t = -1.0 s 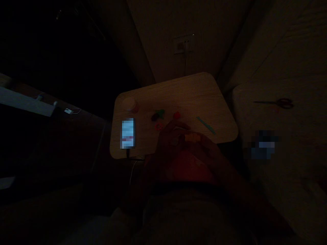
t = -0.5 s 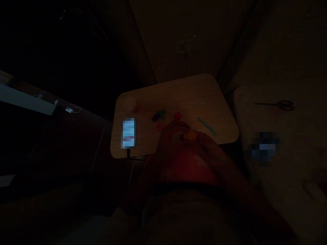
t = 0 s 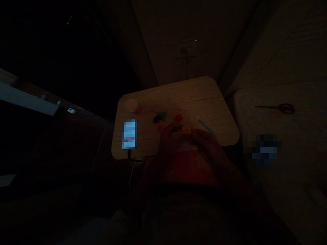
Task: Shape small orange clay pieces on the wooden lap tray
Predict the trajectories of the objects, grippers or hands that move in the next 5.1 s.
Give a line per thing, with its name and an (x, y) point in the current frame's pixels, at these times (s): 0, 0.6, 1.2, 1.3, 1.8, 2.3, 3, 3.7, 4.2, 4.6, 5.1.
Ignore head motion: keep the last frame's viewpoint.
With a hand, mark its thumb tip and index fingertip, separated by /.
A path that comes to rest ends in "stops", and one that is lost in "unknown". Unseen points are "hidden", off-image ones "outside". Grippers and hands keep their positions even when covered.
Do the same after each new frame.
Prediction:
orange clay piece: (186, 129) (185, 127) (184, 131) (185, 131) (185, 129) (183, 122) (180, 124) stops
red clay lump: (178, 118) (178, 118) (179, 117) (182, 116) (191, 116) (190, 122) (190, 121) (207, 110) (218, 103) (212, 106) (212, 103)
left hand: (188, 133)/(183, 129) (184, 134)/(187, 126) (185, 134)/(187, 129) (185, 135)/(187, 129) (185, 131)/(189, 127) (181, 126)/(183, 117) (178, 133)/(177, 123) (157, 148)/(161, 147) (148, 144)/(151, 143) (156, 135)/(153, 127) (159, 130)/(151, 120)
right hand: (191, 134)/(190, 136) (197, 126)/(195, 125) (179, 118)/(177, 116) (181, 115)/(179, 115) (193, 117)/(190, 118) (192, 125)/(187, 120) (191, 125)/(188, 120) (193, 121)/(190, 120) (216, 106)/(216, 104) (213, 107)/(211, 103) (210, 110)/(213, 98)

